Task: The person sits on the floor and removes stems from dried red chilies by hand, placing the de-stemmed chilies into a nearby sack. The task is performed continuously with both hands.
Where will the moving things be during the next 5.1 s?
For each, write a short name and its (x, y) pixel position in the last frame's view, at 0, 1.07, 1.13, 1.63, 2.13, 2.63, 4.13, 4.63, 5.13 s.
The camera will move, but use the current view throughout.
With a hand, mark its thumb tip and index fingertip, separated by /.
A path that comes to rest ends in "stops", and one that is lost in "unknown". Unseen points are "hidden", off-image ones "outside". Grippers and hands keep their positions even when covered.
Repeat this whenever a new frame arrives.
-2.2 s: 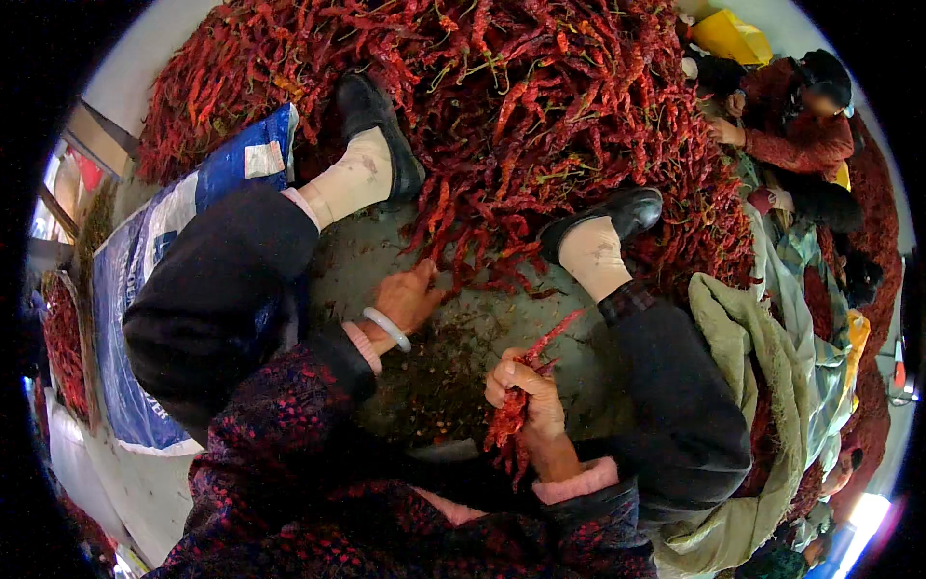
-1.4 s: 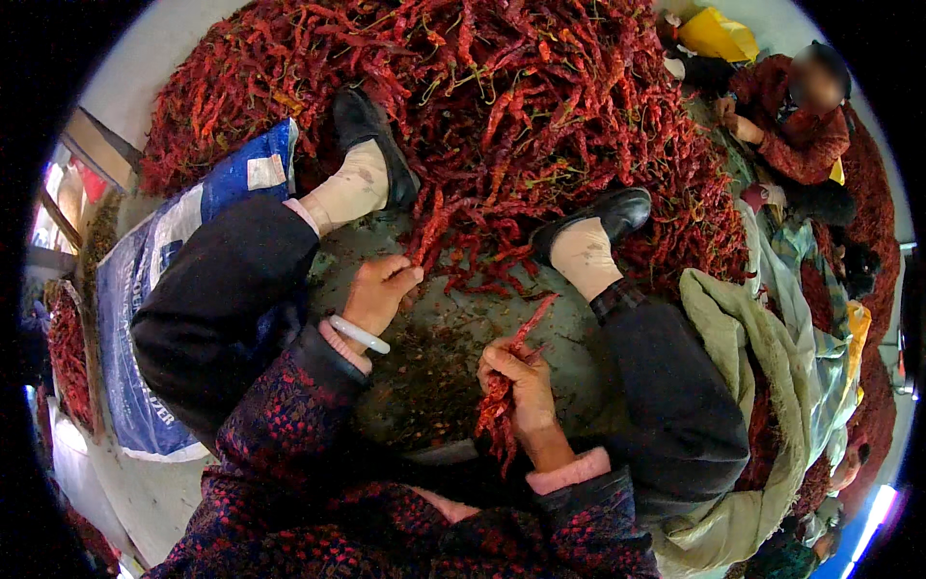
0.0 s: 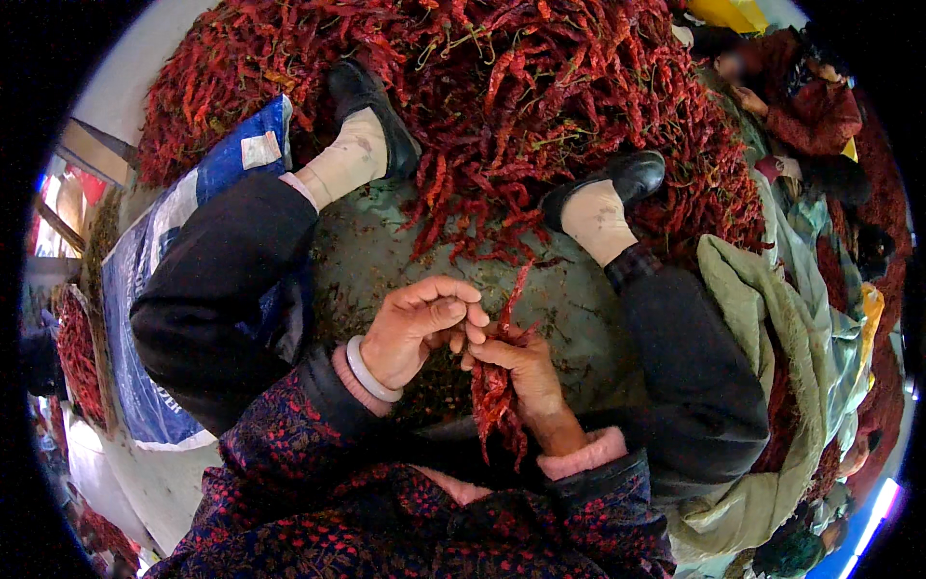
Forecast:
bunch of dried red chilies: (495, 385) (470, 460) (477, 458) (496, 413) (488, 415) (485, 422) (463, 471) (552, 423) (519, 389)
left hand: (459, 304)/(473, 298) (419, 434)/(432, 438) (390, 398)/(403, 402) (438, 341)/(453, 315) (449, 331)/(464, 292) (438, 343)/(460, 312) (422, 468)/(418, 478) (406, 395)/(434, 401) (442, 288)/(435, 282)
right hand: (478, 343)/(470, 336) (428, 450)/(422, 448) (456, 439)/(450, 438) (474, 366)/(465, 360) (469, 363)/(465, 366) (457, 372)/(457, 382) (427, 452)/(423, 449) (539, 385)/(524, 377) (516, 328)/(515, 336)

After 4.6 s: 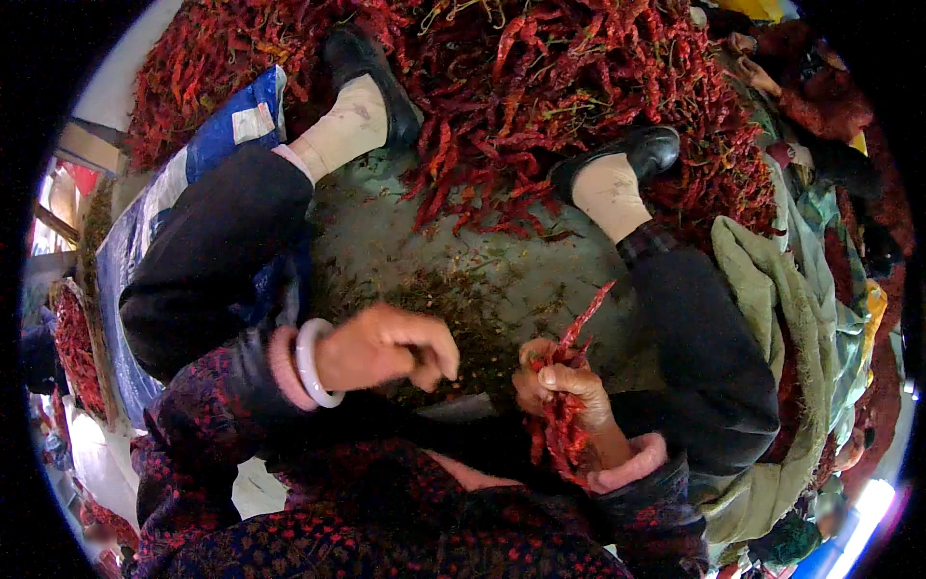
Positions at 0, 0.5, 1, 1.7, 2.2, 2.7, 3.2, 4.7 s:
bunch of dried red chilies: (561, 408) (526, 370) (518, 355) (512, 347) (505, 346) (504, 350) (518, 379) (519, 342)
left hand: (407, 378)/(437, 384) (444, 262)/(437, 255) (463, 238)/(445, 226) (463, 272)/(467, 266) (469, 318)/(482, 302) (466, 322)/(466, 307) (458, 364)/(464, 354) (455, 237)/(450, 236)
right hand: (548, 367)/(533, 359) (523, 305)/(522, 313) (511, 297)/(510, 311) (516, 288)/(509, 285) (495, 296)/(487, 295) (483, 317)/(481, 313) (486, 353)/(482, 345) (512, 294)/(509, 292)

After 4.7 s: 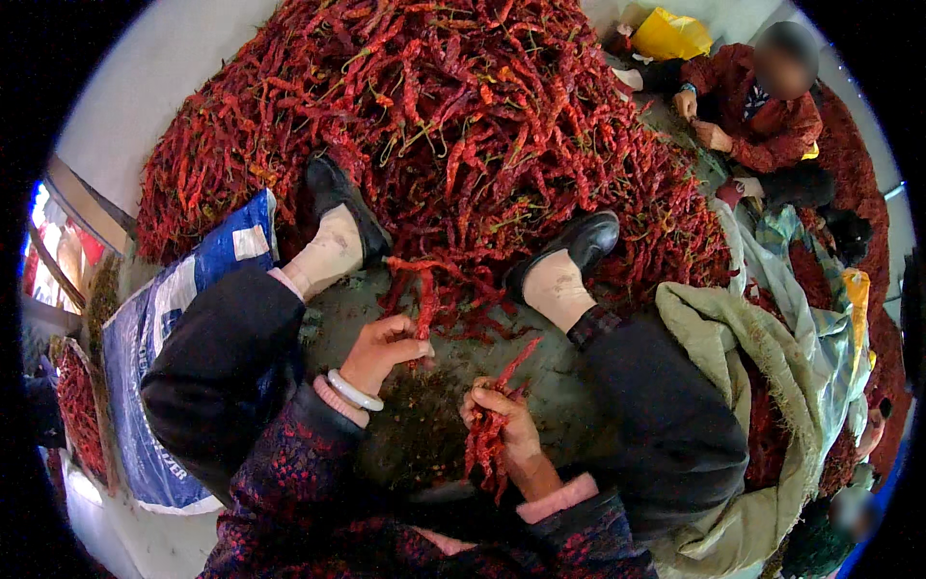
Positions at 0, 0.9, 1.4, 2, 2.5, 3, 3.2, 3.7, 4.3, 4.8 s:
bunch of dried red chilies: (488, 430) (485, 410) (503, 409) (492, 410) (483, 423) (489, 426) (502, 425) (478, 423) stops
long dried red chili: (425, 301) (447, 372) (471, 376) (441, 369) (488, 358) (478, 376) (477, 365) (477, 348) (468, 346) (464, 342)
left hand: (424, 347)/(421, 346) (457, 386)/(451, 374) (450, 395)/(452, 382) (407, 366)/(411, 366) (432, 368)/(437, 357) (432, 389)/(439, 377) (431, 380)/(432, 377) (444, 382)/(443, 381) (454, 395)/(439, 400) (452, 394)/(439, 407)
right hand: (477, 391)/(475, 389) (483, 362)/(488, 351) (510, 352)/(515, 350) (479, 366)/(480, 355) (460, 389)/(453, 381) (464, 390)/(453, 390) (481, 374)/(470, 378) (464, 381)/(465, 366) stops

